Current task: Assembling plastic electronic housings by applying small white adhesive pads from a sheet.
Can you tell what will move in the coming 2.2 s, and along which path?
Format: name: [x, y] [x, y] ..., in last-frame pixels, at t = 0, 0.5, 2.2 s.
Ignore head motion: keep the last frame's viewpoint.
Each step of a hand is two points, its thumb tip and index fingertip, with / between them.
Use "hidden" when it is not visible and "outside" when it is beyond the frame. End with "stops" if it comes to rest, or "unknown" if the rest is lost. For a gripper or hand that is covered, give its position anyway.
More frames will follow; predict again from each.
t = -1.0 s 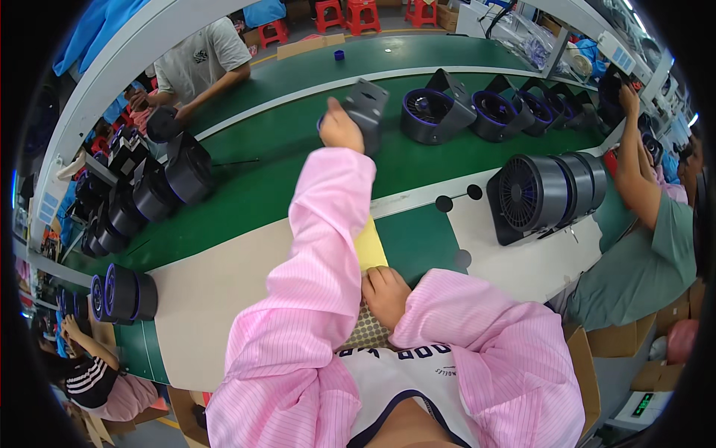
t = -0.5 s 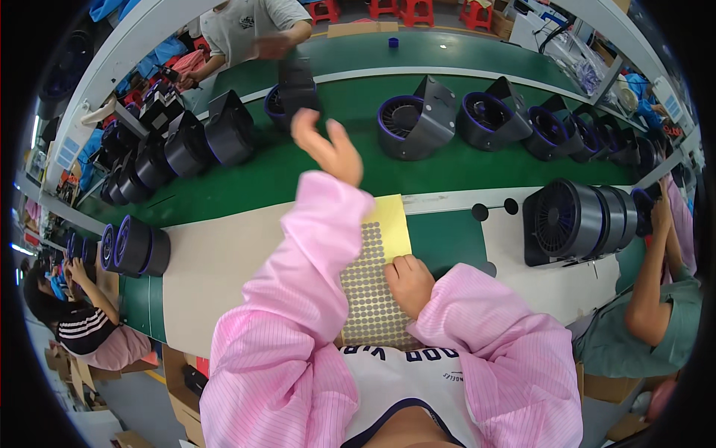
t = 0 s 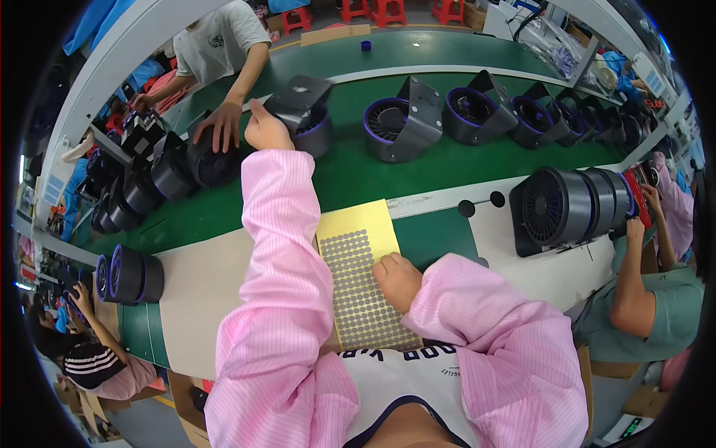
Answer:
black and purple fan with stand: [300, 116] [341, 135] [374, 135]
small white adhesive pad: hidden [370, 191] [383, 208]
small white adhesive pad: hidden [385, 159] [336, 162]
small white adhesive pad: hidden [413, 137] [426, 79]
small white adhesive pad: hidden [424, 109] [469, 70]
left hand: [252, 102]/[269, 111] [264, 136]/[312, 154] [281, 154]/[307, 188]
right hand: [384, 279]/[379, 274] [379, 195]/[429, 111] [450, 93]/[481, 68]

